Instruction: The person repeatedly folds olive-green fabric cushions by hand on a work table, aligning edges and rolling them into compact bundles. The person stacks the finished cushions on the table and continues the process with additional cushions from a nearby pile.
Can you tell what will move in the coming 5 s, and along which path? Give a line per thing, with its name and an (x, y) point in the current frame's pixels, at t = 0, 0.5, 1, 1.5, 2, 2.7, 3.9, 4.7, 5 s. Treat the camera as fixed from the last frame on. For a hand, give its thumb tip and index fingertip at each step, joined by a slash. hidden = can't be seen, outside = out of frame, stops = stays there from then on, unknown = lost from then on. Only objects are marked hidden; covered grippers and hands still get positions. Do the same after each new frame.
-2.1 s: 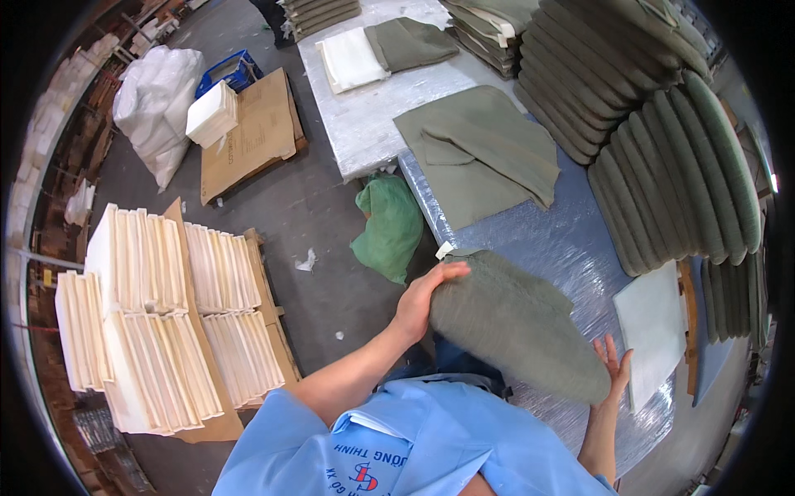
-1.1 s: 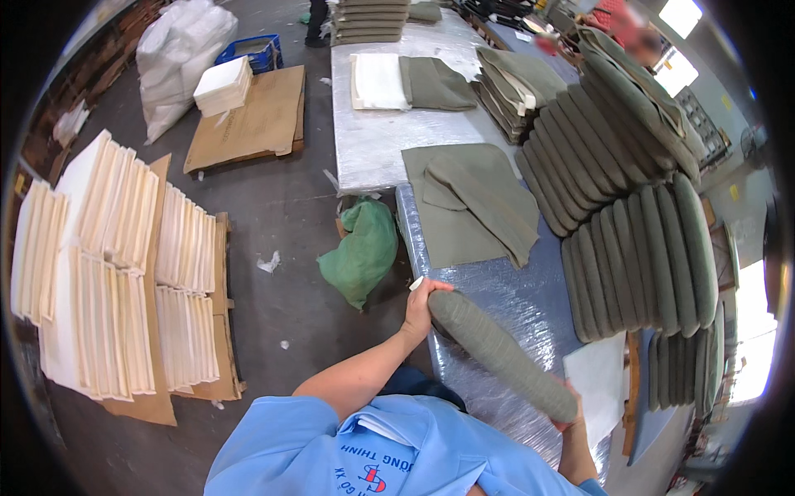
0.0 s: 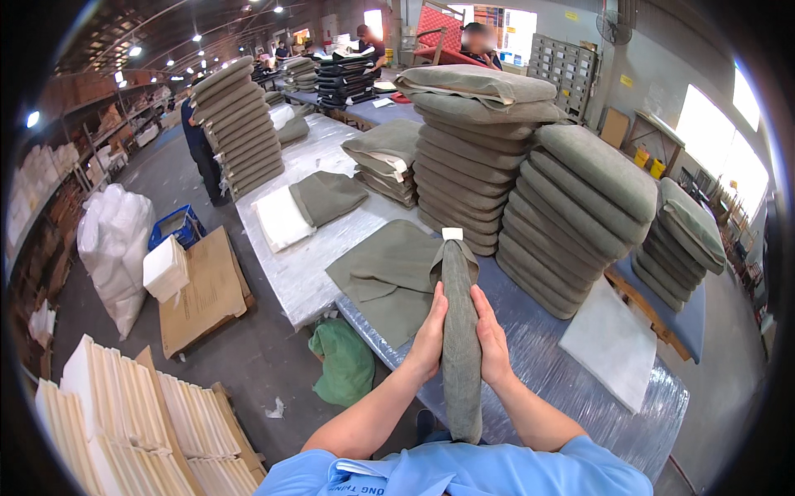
olive-green fabric cushion with white tag: (461, 337) (460, 336) (473, 334) (478, 338) (475, 329) (488, 313) (469, 317) (481, 304) (481, 312)
left hand: (439, 294)/(442, 284) (475, 362)/(441, 308) (438, 361)/(418, 324) (441, 377)/(427, 344) (435, 366)/(416, 347) (461, 326)/(454, 294) (431, 331)/(423, 329) (452, 335)/(445, 302) (452, 324)/(442, 323)
right hand: (483, 318)/(474, 290) (476, 304)/(453, 286) (456, 356)/(466, 320) (447, 378)/(449, 331) (435, 367)/(448, 332) (466, 305)/(473, 291) (441, 345)/(443, 312) (448, 321)/(473, 304) (451, 325)/(475, 315)

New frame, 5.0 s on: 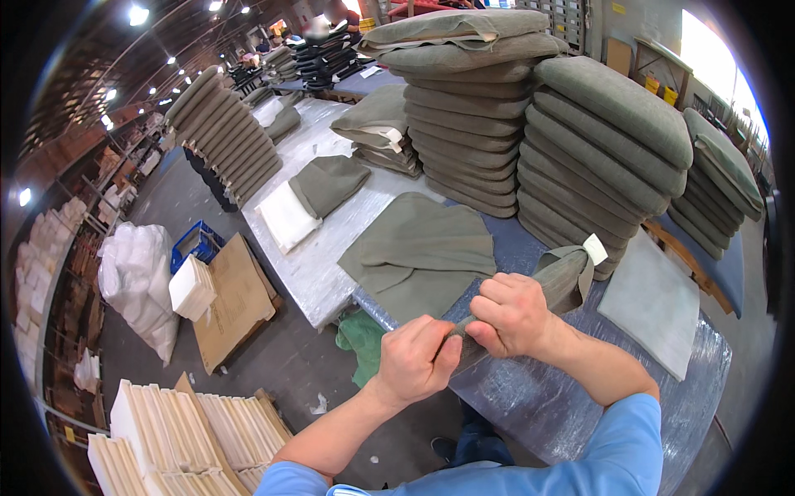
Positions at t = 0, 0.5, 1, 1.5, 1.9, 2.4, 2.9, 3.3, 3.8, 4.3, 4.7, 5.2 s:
olive-green fabric cushion with white tag: (497, 315) (496, 321) (507, 318) (509, 316) (502, 311) (482, 300) (479, 298) (471, 296) (462, 302) (460, 299) (462, 320) (464, 335)
left hand: (460, 337)/(449, 335) (439, 311)/(447, 324) (470, 348)/(464, 307) (469, 333)/(451, 301) (468, 330)/(454, 289) (473, 317)/(454, 271) (482, 318)/(452, 284) (476, 317)/(458, 263) (478, 299)/(457, 277) (481, 298)/(457, 288) (486, 330)/(464, 323) (494, 331)/(483, 324)
right hand: (460, 335)/(491, 317) (453, 362)/(480, 319) (455, 315)/(482, 311) (521, 307)/(525, 267) (503, 273)/(520, 271) (514, 275)/(519, 255) (493, 264)/(511, 260) (512, 261)/(517, 224) (497, 301)/(494, 255) (493, 295)/(499, 266) (501, 327)/(505, 298) (507, 337)/(505, 307)

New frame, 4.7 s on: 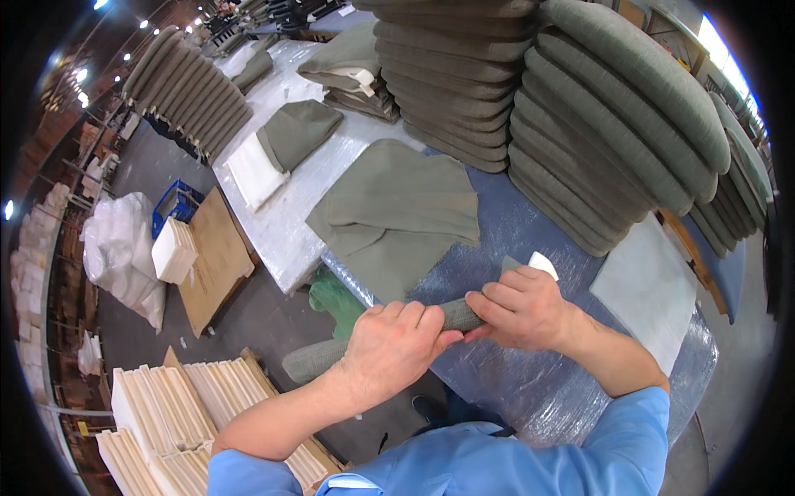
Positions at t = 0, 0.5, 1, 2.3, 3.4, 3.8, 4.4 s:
olive-green fabric cushion with white tag: (422, 326) (424, 344) (424, 342) (472, 337) (486, 325) (486, 318) (490, 317)
left hand: (452, 339)/(424, 332) (460, 343)/(447, 334) (486, 342)/(464, 316) (511, 217)/(514, 208) (518, 189)/(526, 185) (515, 139)/(518, 146) (515, 153)/(528, 180)
right hand: (471, 335)/(478, 303) (477, 348)/(478, 315) (486, 326)/(490, 310) (559, 244)/(559, 231) (561, 224)/(546, 215) (551, 213)/(533, 207) (559, 214)/(550, 206)

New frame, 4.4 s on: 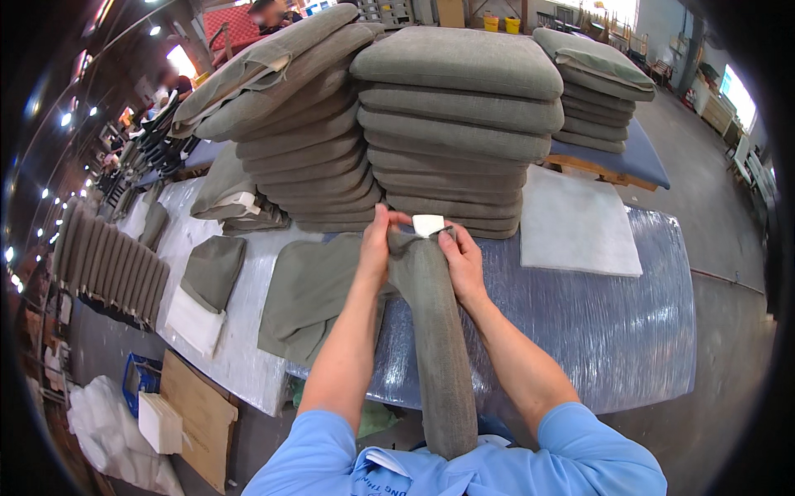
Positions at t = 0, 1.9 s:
left hand: (382, 206)/(406, 219) (374, 216)/(387, 220)
right hand: (443, 231)/(435, 228) (433, 224)/(412, 242)

